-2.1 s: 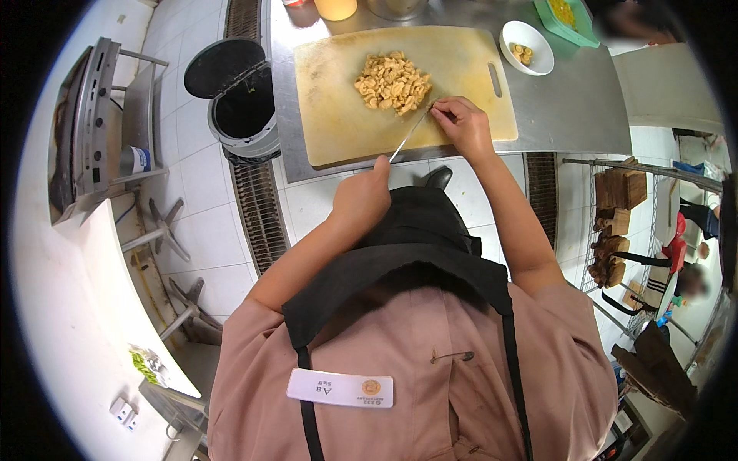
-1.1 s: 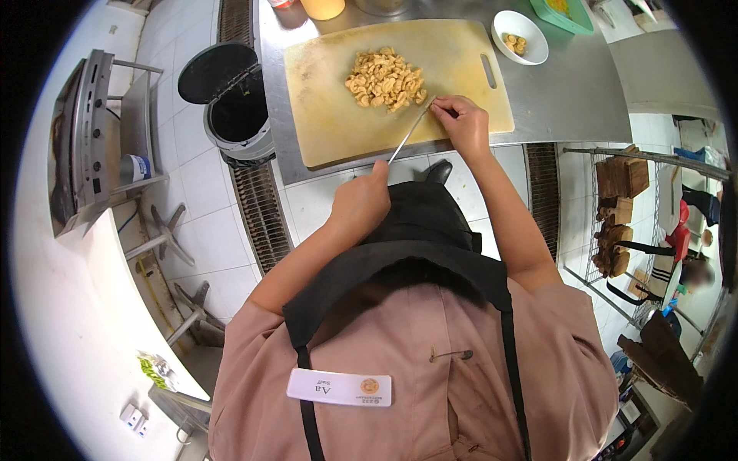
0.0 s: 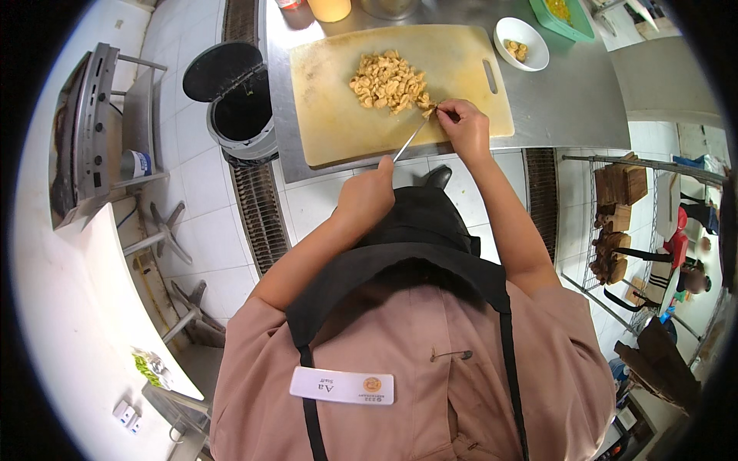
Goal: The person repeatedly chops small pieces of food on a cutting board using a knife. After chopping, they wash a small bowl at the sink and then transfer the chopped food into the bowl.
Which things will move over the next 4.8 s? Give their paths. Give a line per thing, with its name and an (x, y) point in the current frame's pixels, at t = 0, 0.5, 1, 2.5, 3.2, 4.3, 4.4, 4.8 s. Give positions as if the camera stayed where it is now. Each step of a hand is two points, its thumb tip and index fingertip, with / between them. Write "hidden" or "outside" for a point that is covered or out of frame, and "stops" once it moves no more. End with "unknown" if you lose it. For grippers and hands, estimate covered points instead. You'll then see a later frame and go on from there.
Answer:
kitchen knife: (409, 141) (374, 128) (341, 138) (402, 134) (398, 136) (404, 146) (404, 145) (406, 139)
left hand: (387, 176)/(382, 173) (345, 156)/(353, 132) (315, 183)/(314, 170) (384, 159)/(376, 158) (383, 167)/(373, 162) (377, 190)/(372, 188) (379, 190)/(374, 187) (386, 179)/(379, 175)
right hand: (441, 111)/(443, 106) (417, 126)/(392, 108) (446, 91)/(432, 71) (427, 102)/(434, 95) (438, 105)/(443, 100) stops

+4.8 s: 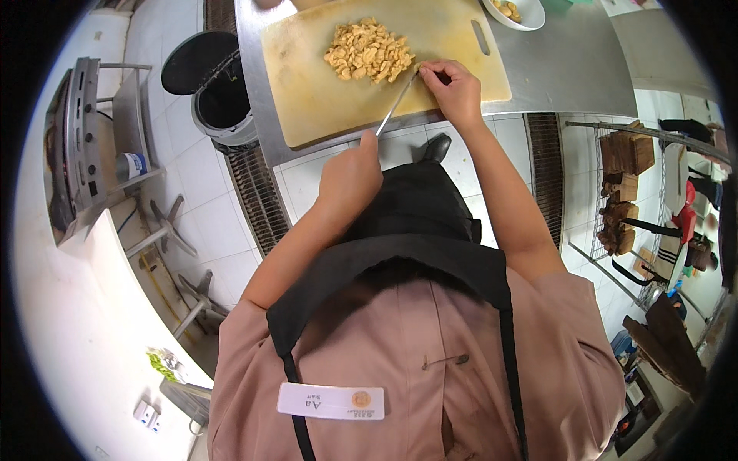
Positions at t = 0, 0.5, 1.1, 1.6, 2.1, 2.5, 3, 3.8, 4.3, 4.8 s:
small tan mushroom: (419, 67) (421, 68) (424, 70) (441, 72) (427, 79) (418, 71) (415, 70) (417, 70) stops
left hand: (373, 153)/(365, 150) (378, 157)/(368, 155) (375, 163)/(371, 159) (370, 156)/(365, 152) (362, 163)/(356, 161) (362, 157)/(355, 154) (358, 165)/(354, 158) (367, 161)/(365, 154) (371, 160)/(369, 151) (375, 159)/(373, 148)
right hand: (423, 72)/(427, 66) (426, 70)/(432, 68) (430, 71)/(434, 68) (441, 71)/(436, 57) (432, 88)/(421, 72) (421, 78)/(424, 68) (421, 76)/(424, 67) (422, 75)/(426, 69) (426, 77)/(429, 70) (428, 78)/(432, 72)

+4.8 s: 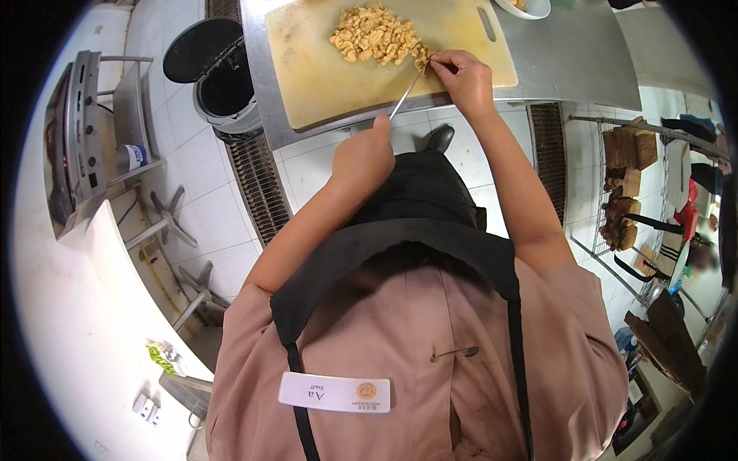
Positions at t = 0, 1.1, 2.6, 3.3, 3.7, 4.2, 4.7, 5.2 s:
kitchen knife: (405, 96) (383, 84) (386, 80) (399, 78) (398, 79) (395, 89) (397, 98) (400, 100)
small tan mushroom: hidden hidden hidden outside (430, 59) stops
left hand: (380, 142)/(378, 131) (362, 122)/(351, 122) (374, 114)/(362, 117) (385, 116)/(373, 117) (378, 124)/(371, 117) (367, 135)/(365, 130) (371, 147)/(368, 140) (372, 149)/(370, 142)
right hand: (435, 63)/(438, 57) (439, 29)/(443, 26) (498, 4)/outside outside (431, 65)/(430, 56) (426, 64)/(430, 57) (430, 68)/(432, 62) (432, 68)/(436, 64)

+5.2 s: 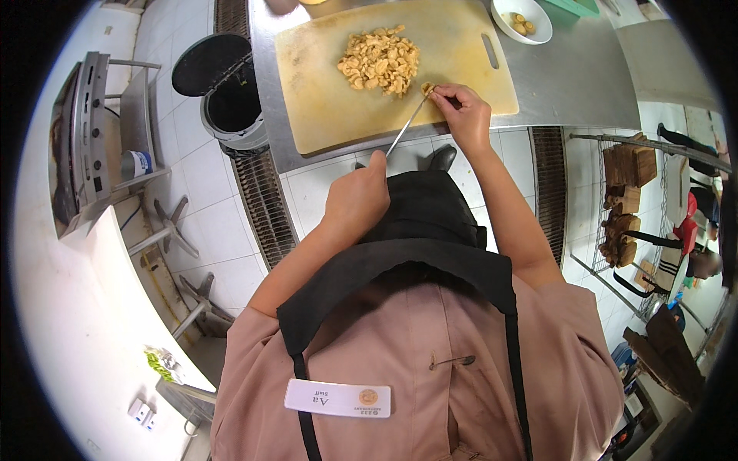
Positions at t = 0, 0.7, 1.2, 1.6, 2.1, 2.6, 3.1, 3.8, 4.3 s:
kitchen knife: (404, 129) (405, 130) (389, 117) (385, 123) (393, 119) (403, 121) (402, 130) (409, 119) (413, 117)
left hand: (376, 177)/(374, 170) (378, 178)/(374, 172) (372, 160)/(361, 158) (367, 167)/(358, 165) (369, 167)/(363, 164) (371, 176)/(370, 164) (376, 177)/(374, 169) (383, 160)/(381, 153) (388, 157)/(383, 153)
right hand: (435, 95)/(439, 91) (437, 95)/(441, 91) (441, 95)/(434, 81) (435, 98)/(423, 84) (430, 98)/(432, 89) (433, 94)/(435, 90) (435, 96)/(437, 91) (439, 98)/(441, 92) (441, 97)/(444, 91)

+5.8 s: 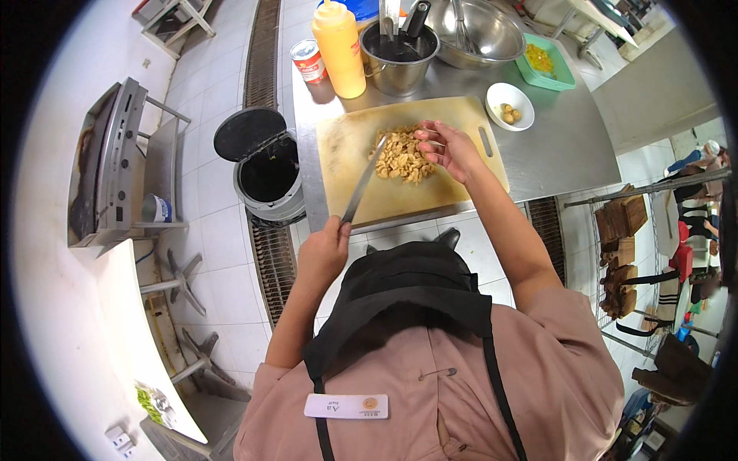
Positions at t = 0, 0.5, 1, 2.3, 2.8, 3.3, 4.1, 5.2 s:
kitchen knife: (362, 184) (382, 179) (376, 177) (421, 199) (412, 198) (414, 199) (421, 201) (428, 205)
small tan mushroom: hidden hidden hidden (477, 113) (445, 172) stops
left hand: (348, 226)/(338, 230) (367, 217)/(355, 222) (362, 218)/(353, 221) (398, 230)/(388, 226) (394, 229)/(387, 223) (393, 234)/(388, 231) (395, 241)/(394, 234) (408, 241)/(402, 238)
right hand: (438, 122)/(422, 125) (448, 128)/(425, 134) (452, 129)/(450, 124) (470, 120)/(475, 116) (444, 172)/(449, 170) (446, 173)/(449, 169) (448, 173)/(451, 169) (453, 176)/(455, 174)

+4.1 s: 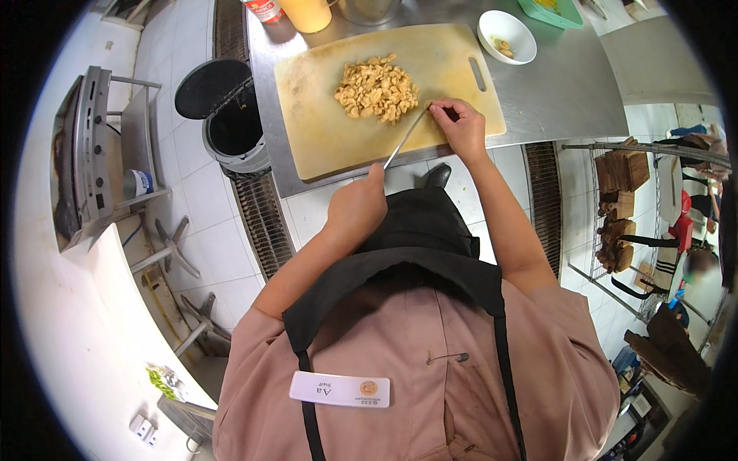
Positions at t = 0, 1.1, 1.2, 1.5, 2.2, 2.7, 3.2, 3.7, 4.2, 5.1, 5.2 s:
kitchen knife: (401, 142) (410, 146) (410, 146) (394, 142) (399, 146) (404, 144) (406, 144) (409, 143) (393, 122) (327, 146) (327, 144)
left hand: (373, 189)/(372, 181) (388, 188)/(382, 185) (390, 187)/(382, 184) (374, 187)/(367, 185) (373, 194)/(372, 185) (377, 192)/(376, 181) (383, 187)/(380, 182) (386, 184)/(382, 181) (365, 161)/(364, 148) (316, 190)/(308, 185) (316, 189)/(309, 185)
right hand: (433, 108)/(437, 104) (439, 112)/(442, 110) (440, 113)/(442, 110) (441, 110)/(434, 99) (430, 112)/(433, 109) (434, 112)/(437, 108) (436, 112)/(440, 107) (438, 114)/(441, 109) (440, 100)/(437, 86) (425, 90)/(422, 76) (434, 77)/(432, 64)

